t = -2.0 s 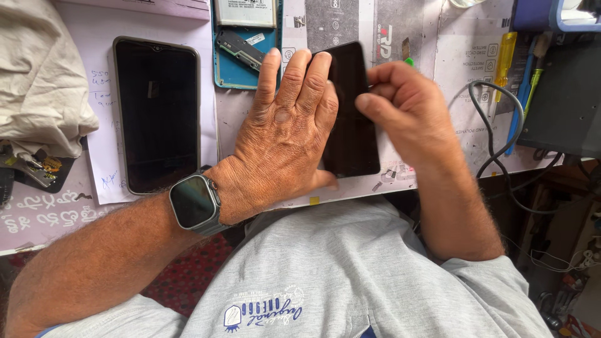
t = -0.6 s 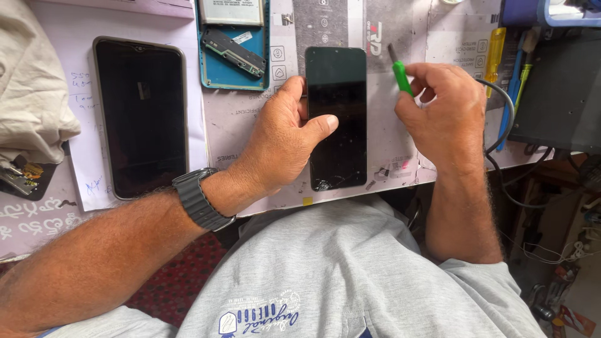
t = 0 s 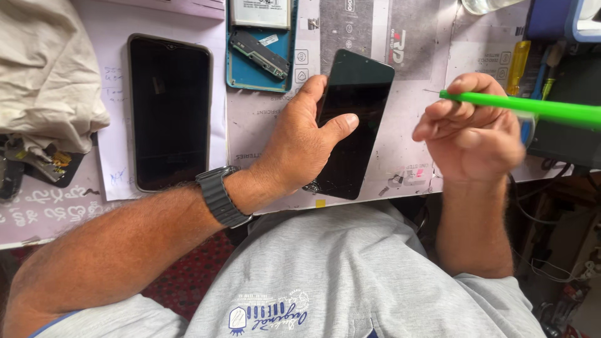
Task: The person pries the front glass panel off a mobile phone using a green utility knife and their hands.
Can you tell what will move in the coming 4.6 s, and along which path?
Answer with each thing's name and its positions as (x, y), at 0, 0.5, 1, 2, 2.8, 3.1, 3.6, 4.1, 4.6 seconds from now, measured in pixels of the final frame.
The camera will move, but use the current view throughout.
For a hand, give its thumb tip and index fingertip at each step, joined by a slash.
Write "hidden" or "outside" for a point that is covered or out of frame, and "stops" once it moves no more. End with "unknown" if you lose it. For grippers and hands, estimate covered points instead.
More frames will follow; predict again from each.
black phone with cracked glass: (353, 124) (349, 127) (351, 135) (341, 126) (339, 125) (336, 123) (332, 122) (334, 124) (334, 119)
green utility knife: (526, 106) (483, 157) (480, 131) (453, 162) (450, 165) (440, 174) (436, 177) (432, 194) (427, 208)
left hand: (355, 117)/(351, 87) (364, 126)/(357, 81) (355, 124)/(362, 98) (339, 104)/(367, 104) (321, 83)/(359, 107) (318, 81)/(357, 104) (308, 75)/(353, 94) (310, 77)/(355, 102) (314, 79)/(356, 96)
right hand: (456, 126)/(456, 85) (445, 130)/(440, 106) (437, 113)/(439, 94) (390, 131)/(402, 121) (381, 137)/(390, 129) (379, 137)/(387, 132) (375, 138)/(387, 131) (376, 154)/(384, 149) (372, 170)/(383, 164)

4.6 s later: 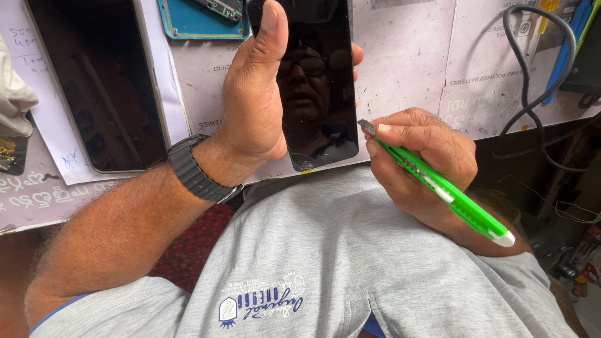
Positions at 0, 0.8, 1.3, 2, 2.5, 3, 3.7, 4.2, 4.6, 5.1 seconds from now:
black phone with cracked glass: (308, 75) (301, 82) (299, 82) (298, 84) (304, 82) (377, 76) (375, 106) (342, 64) (336, 50) (327, 59)
green utility knife: (437, 183) (446, 171) (441, 190) (438, 173) (444, 171) (565, 95) outside (590, 86) (563, 35) (476, 37)
left hand: (265, 17)/(339, 38) (255, 21)/(332, 42) (249, 25)/(335, 44) (255, 41)/(333, 54) (227, 51)/(314, 43) (243, 86)/(349, 79) (373, 151)/(371, 43) (349, 61)/(357, 28) (326, 52)/(310, 18) (315, 97)/(282, 19)
right hand: (369, 136)/(381, 129) (368, 125)/(378, 116) (369, 144)/(378, 139) (367, 124)/(375, 118) (398, 134)/(401, 108) (477, 94)/(495, 67) (441, 39)/(440, 32) (524, 20)/outside (492, 0)/(450, 5) (399, 19)/outside

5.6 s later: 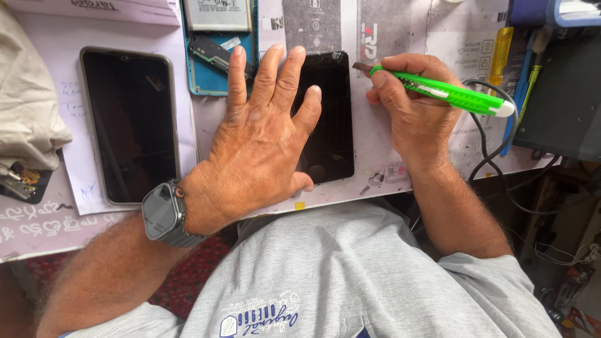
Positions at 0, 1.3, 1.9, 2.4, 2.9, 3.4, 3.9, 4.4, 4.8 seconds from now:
green utility knife: (436, 89) (429, 75) (423, 86) (422, 99) (425, 100) (413, 97) (411, 105) (406, 107) (407, 109)
right hand: (381, 73)/(388, 64) (380, 61)/(387, 55) (375, 64)/(382, 59) (378, 70)/(384, 72) (385, 74)/(391, 72) (372, 69)/(378, 67) (371, 74)/(374, 73) (367, 78)/(373, 77) (367, 79)/(374, 78)

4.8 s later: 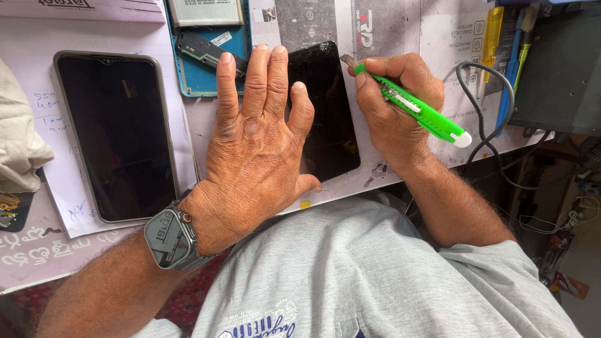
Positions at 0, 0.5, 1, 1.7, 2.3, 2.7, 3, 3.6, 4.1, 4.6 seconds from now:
green utility knife: (406, 100) (405, 108) (406, 114) (403, 123) (408, 122) (407, 122) (408, 123) (406, 138) (407, 156) (405, 168)
right hand: (364, 71)/(370, 70) (364, 77)/(371, 80) (367, 84)/(372, 83) (363, 91)/(370, 90) (368, 93)/(372, 91) (367, 93)/(372, 91) (370, 93)/(373, 91) (370, 107)/(375, 106) (371, 123)/(378, 124) (372, 137)/(378, 136)

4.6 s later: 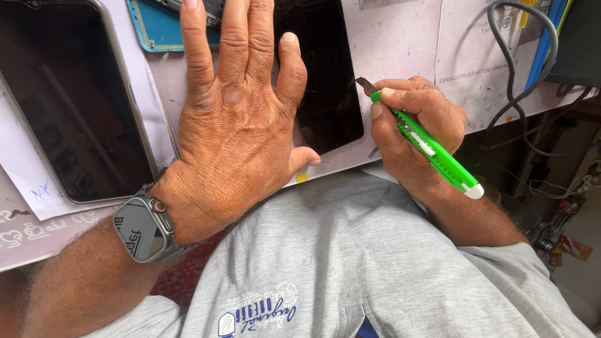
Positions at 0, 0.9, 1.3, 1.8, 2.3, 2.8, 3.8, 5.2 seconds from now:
green utility knife: (419, 138) (425, 161) (427, 163) (426, 174) (442, 182) (440, 106) (401, 84) (401, 84)
left hand: (312, 154)/(287, 40) (317, 153)/(284, 42) (315, 153)/(281, 45) (317, 153)/(281, 45) (316, 145)/(272, 37) (318, 145)/(271, 38) (319, 145)/(273, 33) (315, 146)/(277, 38)
right hand: (380, 100)/(388, 99) (385, 123)/(392, 126) (386, 127)/(393, 128) (385, 139)/(393, 139) (397, 143)/(400, 148) (412, 62)/(407, 63) (401, 110)/(404, 117) (452, 38)/(488, 39)

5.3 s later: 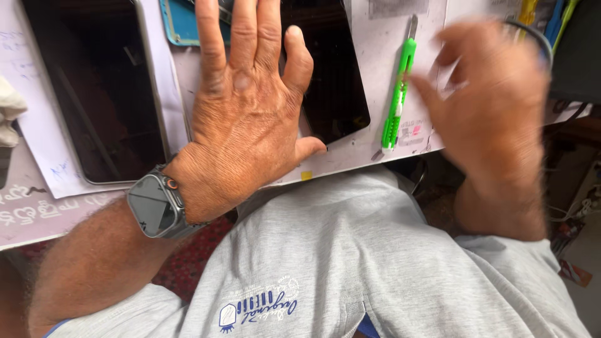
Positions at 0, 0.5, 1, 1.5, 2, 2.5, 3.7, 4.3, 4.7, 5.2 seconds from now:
black phone with cracked glass: (319, 64) (319, 64) (319, 64) (350, 53) (354, 63) (331, 69) (331, 78) (335, 62) (320, 78) (323, 85)
green utility knife: (401, 84) (421, 59) (379, 89) (425, 42) (455, 62) (437, 54) (476, 77) (478, 61) (505, 89) (467, 135)
left hand: (319, 143)/(293, 32) (320, 147)/(293, 31) (318, 149)/(285, 28) (330, 155)/(318, 22) (355, 87)/(340, 19) (343, 70)/(336, 30) (335, 67)/(329, 36) (319, 71)/(312, 34) (334, 68)/(329, 29) (342, 77)/(332, 40)
right hand: (414, 73)/(452, 51) (422, 77)/(430, 51) (345, 102)/(377, 25) (375, 63)/(375, 40) (395, 89)/(393, 57) (449, 57)/(442, 3) (426, 49)/(428, 29) (451, 36)/(428, 20) (440, 78)/(451, 62) (404, 92)/(424, 72)

